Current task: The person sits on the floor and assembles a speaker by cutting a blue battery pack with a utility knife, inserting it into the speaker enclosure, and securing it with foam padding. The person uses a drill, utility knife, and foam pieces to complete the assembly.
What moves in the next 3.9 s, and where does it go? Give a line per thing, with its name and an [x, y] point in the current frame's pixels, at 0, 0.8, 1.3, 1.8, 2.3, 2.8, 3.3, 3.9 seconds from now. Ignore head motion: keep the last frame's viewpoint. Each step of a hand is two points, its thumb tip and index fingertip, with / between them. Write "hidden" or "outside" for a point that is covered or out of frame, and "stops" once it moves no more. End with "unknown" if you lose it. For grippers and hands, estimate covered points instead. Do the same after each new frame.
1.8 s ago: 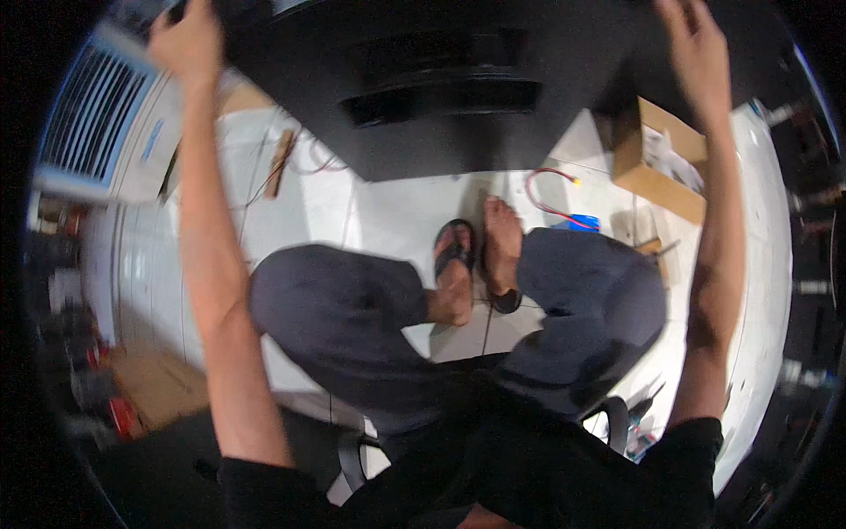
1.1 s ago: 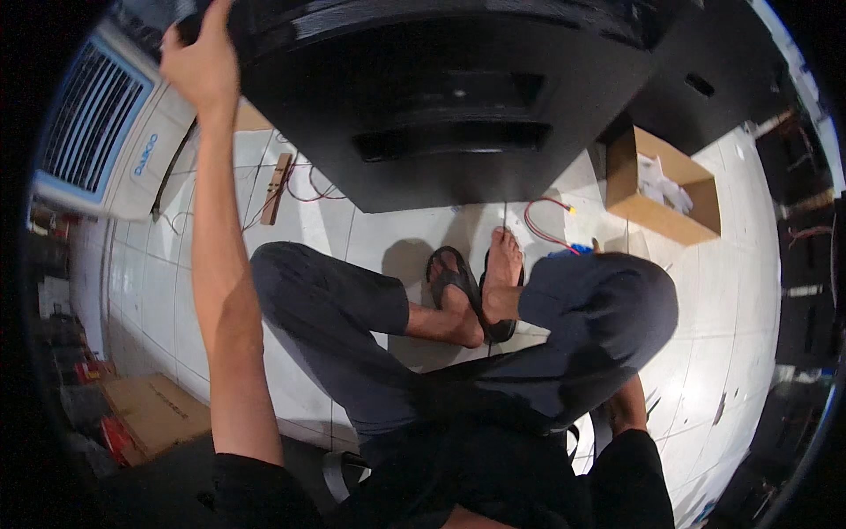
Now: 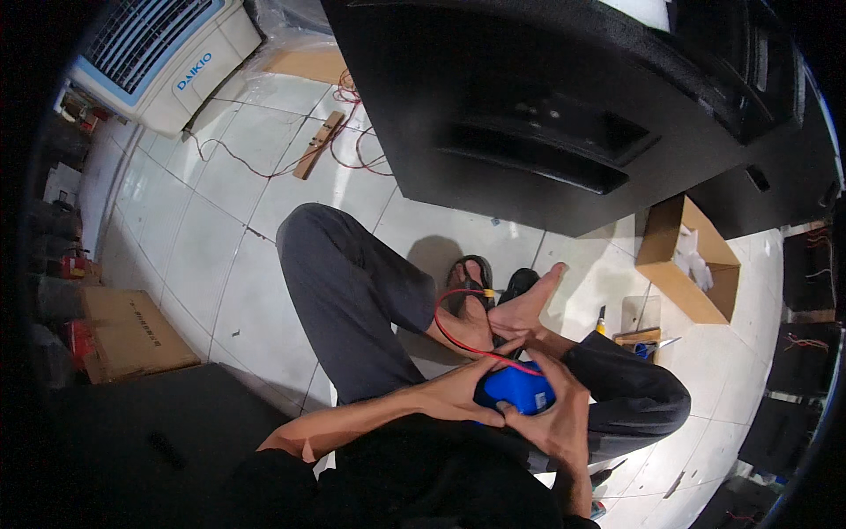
blue battery pack with red cable: [517, 387] [496, 337] [491, 364] [491, 370] [515, 371] [515, 366] [511, 367] [509, 386]
left hand: [508, 425]/[522, 347] [246, 219]/[290, 197] [441, 184]/[452, 181] [478, 91]/[464, 96] [483, 93]/[478, 98] [500, 114]/[488, 98] [496, 146]/[481, 133] [474, 271]/[484, 281]
right hand: [506, 404]/[535, 352] [492, 358]/[500, 297] [483, 383]/[502, 325] [483, 386]/[513, 326] [504, 391]/[539, 323] [513, 375]/[546, 306] [517, 374]/[553, 310] [514, 400]/[542, 335]

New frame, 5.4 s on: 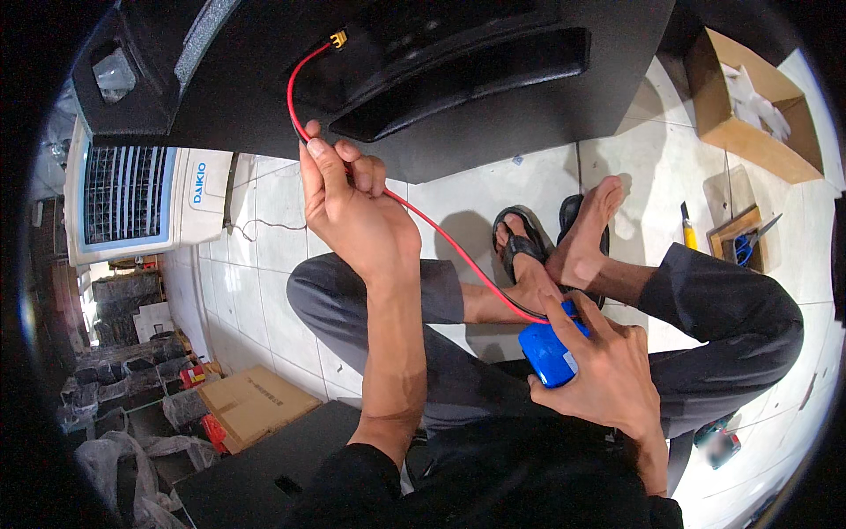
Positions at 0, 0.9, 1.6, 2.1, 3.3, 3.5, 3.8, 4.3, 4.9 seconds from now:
blue battery pack with red cable: [551, 346] [559, 343] [527, 291] [494, 329] [412, 236] [423, 191] [456, 148] [490, 135] [497, 127]
left hand: [313, 144]/[320, 120] [361, 115]/[386, 111] [571, 347]/[540, 241] [532, 391]/[525, 299] [433, 264]/[498, 210] [453, 211]/[510, 182] [494, 171]/[508, 128] [400, 100]/[438, 75] [401, 61]/[438, 74]
right hand: [544, 384]/[551, 298] [550, 377]/[559, 291] [544, 292]/[566, 180] [398, 126]/[459, 127] [438, 139]/[483, 125] [478, 221]/[539, 131] [524, 188]/[543, 155] [602, 119]/[582, 118] [615, 93]/[601, 84]

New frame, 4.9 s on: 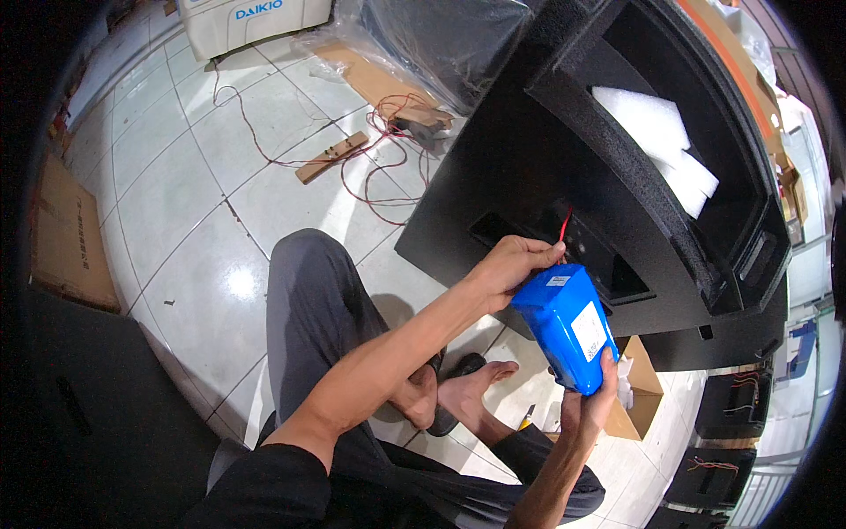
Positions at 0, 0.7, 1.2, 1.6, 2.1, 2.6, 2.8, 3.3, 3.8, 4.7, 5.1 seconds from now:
blue battery pack with red cable: [568, 325] [575, 308] [581, 267] [582, 254] [594, 244] [595, 252] stops
white foam block: [698, 173] [698, 173] [698, 173] [698, 173] [698, 173] [698, 173] [698, 173] [698, 173] [698, 173] [677, 154] [698, 134]
left hand: [563, 245]/[564, 269] [539, 239]/[550, 256] [563, 295]/[538, 229] [570, 305]/[567, 243] [556, 303]/[566, 256] [561, 313]/[568, 274] [576, 450]/[608, 414] outside unknown
right hand: [613, 353]/[596, 336] [625, 330]/[609, 318] [633, 278]/[613, 275] [609, 288]/[607, 283] [619, 270]/[620, 284] [605, 301]/[622, 294] [578, 344]/[593, 335] [524, 364]/[534, 357] [514, 368]/[524, 364] [489, 367]/[487, 371] [484, 365]/[501, 364]

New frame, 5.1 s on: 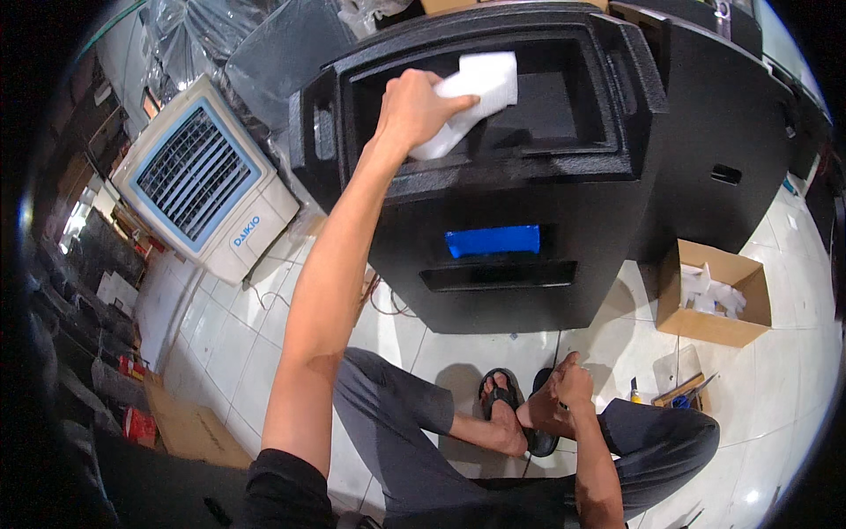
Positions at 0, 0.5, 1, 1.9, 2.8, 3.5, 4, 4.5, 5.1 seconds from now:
white foam block: [484, 79] [405, 264] [424, 269] [465, 263] [445, 266] [444, 265] [439, 262] [441, 261] [439, 253]
left hand: [473, 101]/[439, 92] [408, 273]/[389, 267] [440, 276]/[413, 293] [476, 285]/[444, 251] [467, 290]/[428, 263] [462, 286]/[428, 261] [456, 273]/[427, 250] [449, 284]/[426, 250] [451, 272]/[433, 241]
right hand: [555, 375]/[573, 365] [540, 351]/[546, 344] [444, 298]/[459, 277] [477, 297]/[485, 272] [457, 309]/[462, 275] [469, 302]/[469, 283] [459, 292]/[464, 271] [451, 290]/[461, 266] [456, 278]/[459, 264]

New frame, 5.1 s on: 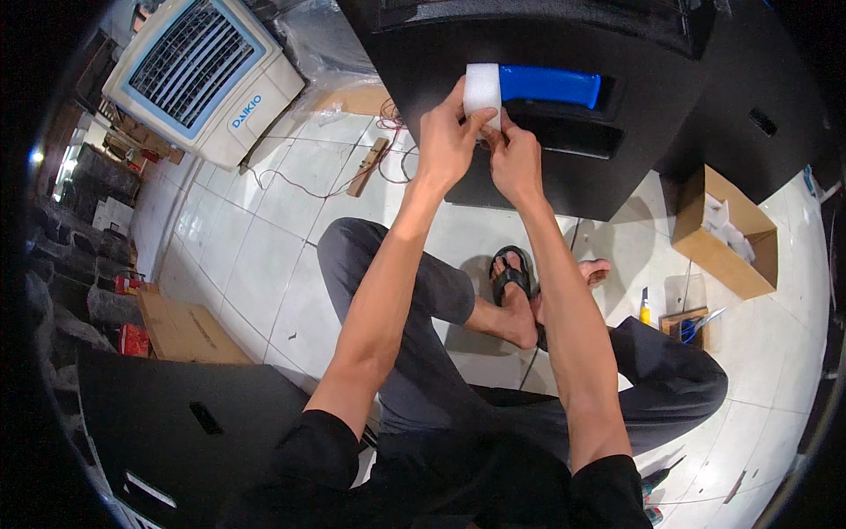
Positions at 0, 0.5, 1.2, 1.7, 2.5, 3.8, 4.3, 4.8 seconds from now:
white foam block: [482, 93] [501, 117] [502, 96] [500, 89] [494, 87] [499, 206] [570, 197] [611, 267]
yellow utility knife: [645, 307] [645, 307] [645, 307] [645, 307] [645, 307] [645, 307] [644, 326] [634, 339]
left hand: [493, 116]/[475, 84] [507, 149]/[475, 111] [499, 112]/[481, 88] [495, 92]/[479, 96] [505, 93]/[473, 91] [473, 205]/[519, 160] [556, 214]/[571, 178] [601, 277]/[606, 256]
right hand: [493, 130]/[495, 119] [507, 163]/[515, 139] [513, 131]/[508, 124] [508, 112]/[512, 116] [508, 113]/[515, 109] [505, 233]/[534, 189] [652, 328]/[659, 331] [631, 348]/[644, 341]

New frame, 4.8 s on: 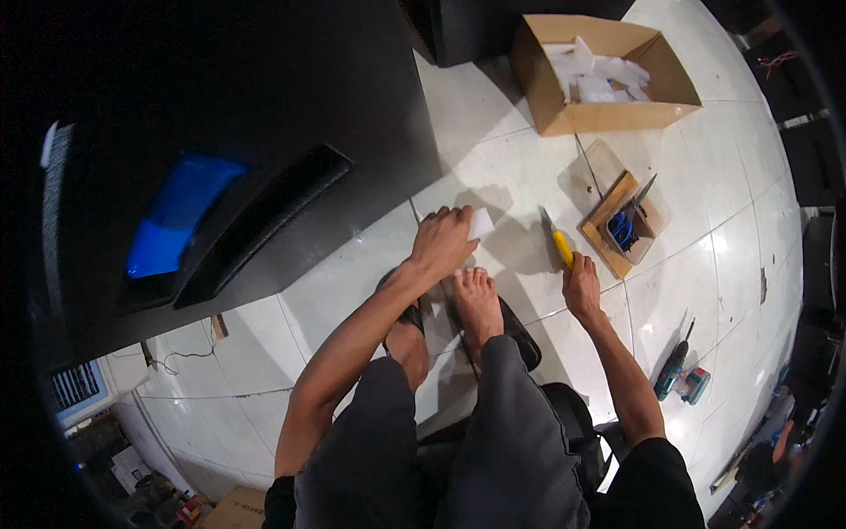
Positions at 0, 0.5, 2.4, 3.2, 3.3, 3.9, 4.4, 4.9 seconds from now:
yellow utility knife: [562, 246] [521, 268] [498, 268] [499, 265] [499, 265] [496, 264] stops
right hand: [563, 270]/[573, 254] [521, 292]/[529, 276] [502, 289]/[513, 279] [505, 285]/[516, 273] [505, 286]/[516, 273] [502, 281]/[512, 279] [499, 276]/[510, 276] [503, 283]/[510, 279]

